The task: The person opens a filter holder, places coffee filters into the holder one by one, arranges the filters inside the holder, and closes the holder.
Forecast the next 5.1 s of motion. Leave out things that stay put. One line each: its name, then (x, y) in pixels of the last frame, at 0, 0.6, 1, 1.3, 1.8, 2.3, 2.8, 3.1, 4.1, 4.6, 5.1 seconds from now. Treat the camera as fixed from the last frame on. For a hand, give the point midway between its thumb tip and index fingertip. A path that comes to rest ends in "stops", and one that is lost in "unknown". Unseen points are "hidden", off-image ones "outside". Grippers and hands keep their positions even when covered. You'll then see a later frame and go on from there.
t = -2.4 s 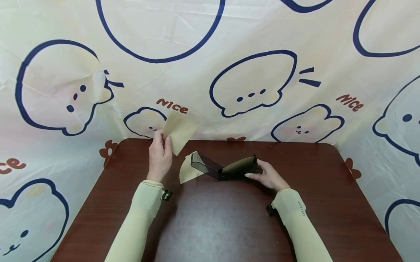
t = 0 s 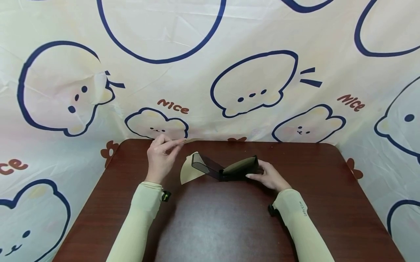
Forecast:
brown paper coffee filter: (185, 140) (187, 142) (185, 139) (184, 138) (192, 138) (206, 134) (220, 139) (227, 139) (232, 145) (237, 156) (245, 160)
left hand: (180, 141) (175, 138) (170, 134) (170, 135) (175, 133) (191, 131) (208, 137) (213, 142) (218, 143) (224, 150) (228, 155)

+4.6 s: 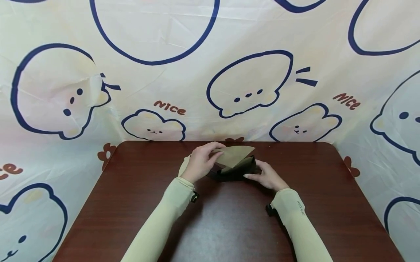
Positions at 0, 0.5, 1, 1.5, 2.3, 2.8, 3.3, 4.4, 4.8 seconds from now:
brown paper coffee filter: (234, 156) (242, 160) (241, 154) (240, 152) (238, 149) (241, 158) (243, 157) (241, 163) (239, 165)
left hand: (221, 150) (226, 156) (224, 152) (225, 152) (222, 151) (226, 156) (228, 161) (224, 165) (222, 165)

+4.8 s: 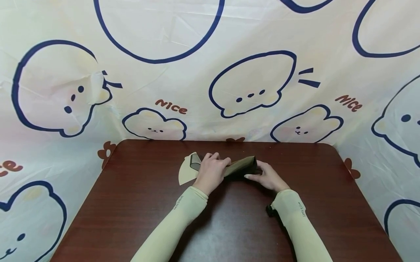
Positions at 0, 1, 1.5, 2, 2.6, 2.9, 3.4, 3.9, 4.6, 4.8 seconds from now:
left hand: (224, 166) (225, 163) (228, 163) (226, 163) (228, 164) (227, 163) (227, 162) (218, 150) (186, 140) (182, 143)

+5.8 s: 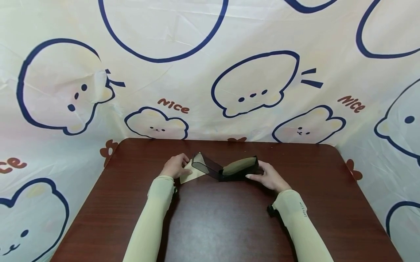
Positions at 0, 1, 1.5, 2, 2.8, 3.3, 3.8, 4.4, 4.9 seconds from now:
brown paper coffee filter: (192, 169) (193, 164) (191, 151) (197, 136) (219, 137) (232, 150) (239, 159) (242, 162) (244, 163)
left hand: (186, 167) (183, 162) (180, 149) (184, 136) (203, 138) (216, 149) (224, 156) (229, 159) (231, 161)

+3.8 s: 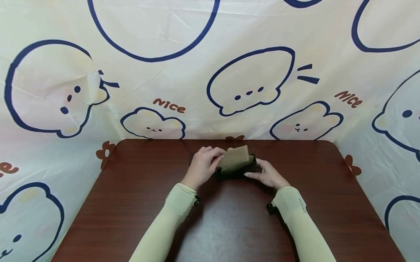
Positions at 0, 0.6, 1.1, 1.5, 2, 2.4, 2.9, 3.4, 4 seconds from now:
brown paper coffee filter: (234, 158) (238, 161) stops
left hand: (221, 156) (226, 159) (228, 160) (230, 162) (229, 165) (229, 166) (229, 166) (229, 164) (225, 163)

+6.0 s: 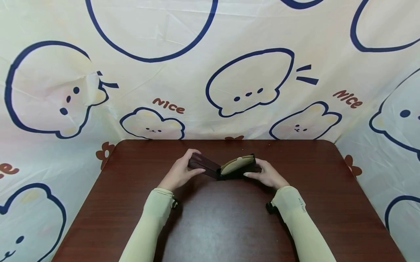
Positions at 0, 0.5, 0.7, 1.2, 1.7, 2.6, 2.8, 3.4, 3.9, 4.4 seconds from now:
dark translucent filter holder with hinged lid: (235, 170) (235, 170) (235, 171) (235, 171) (235, 170) (236, 170) (237, 169) (240, 167) (243, 165) (245, 165)
left hand: (198, 162) (198, 162) (198, 161) (199, 157) (205, 162) (217, 160) (222, 159) (230, 159) (234, 160) (236, 162)

